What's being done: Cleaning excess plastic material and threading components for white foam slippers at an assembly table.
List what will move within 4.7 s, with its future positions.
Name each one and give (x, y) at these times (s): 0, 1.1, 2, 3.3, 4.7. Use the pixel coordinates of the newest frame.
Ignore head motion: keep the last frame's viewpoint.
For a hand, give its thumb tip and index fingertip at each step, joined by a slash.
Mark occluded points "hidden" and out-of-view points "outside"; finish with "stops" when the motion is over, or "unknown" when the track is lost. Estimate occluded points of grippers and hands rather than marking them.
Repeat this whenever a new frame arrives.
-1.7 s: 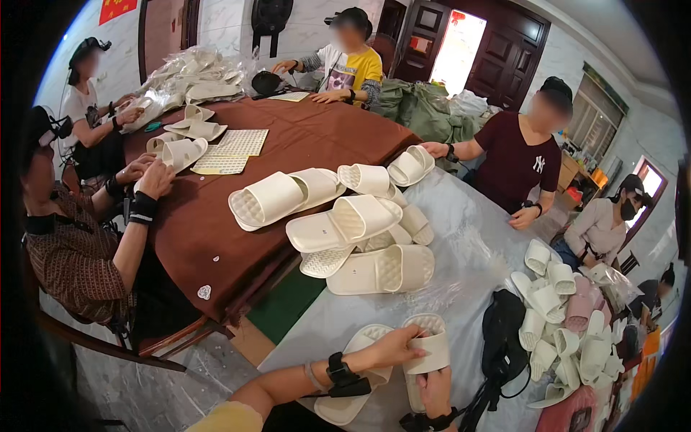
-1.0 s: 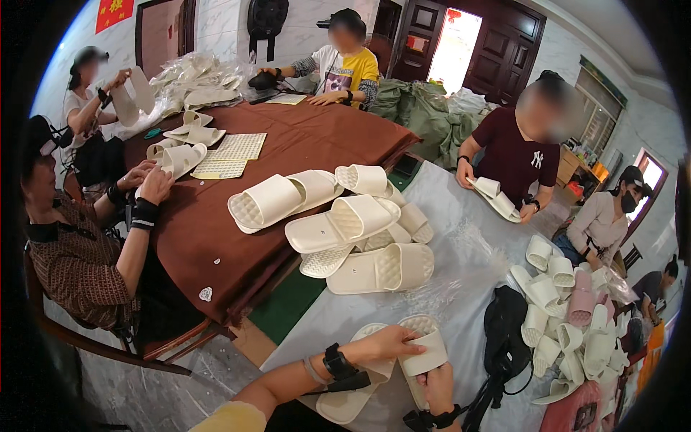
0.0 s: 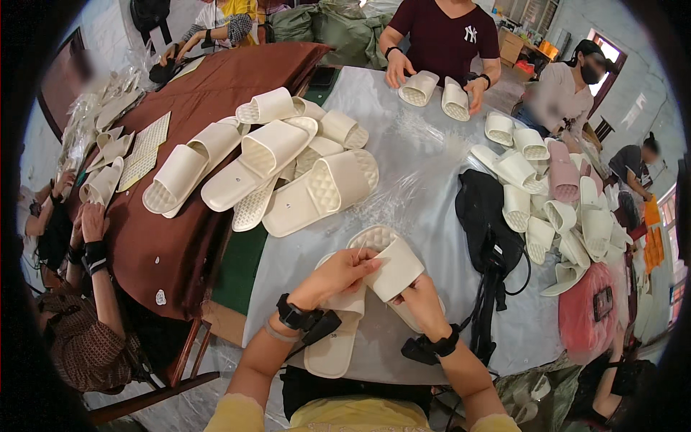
white foam slipper: (397, 276) (385, 326) stops
left hand: (380, 261)/(382, 266) (385, 270)/(388, 258) (383, 265)/(381, 265) (390, 268)/(388, 267) (394, 269)/(391, 270)
right hand: (397, 281)/(391, 272) (397, 283)/(399, 269) (399, 272)/(398, 265) (407, 266)/(404, 263) (403, 269)/(401, 268)

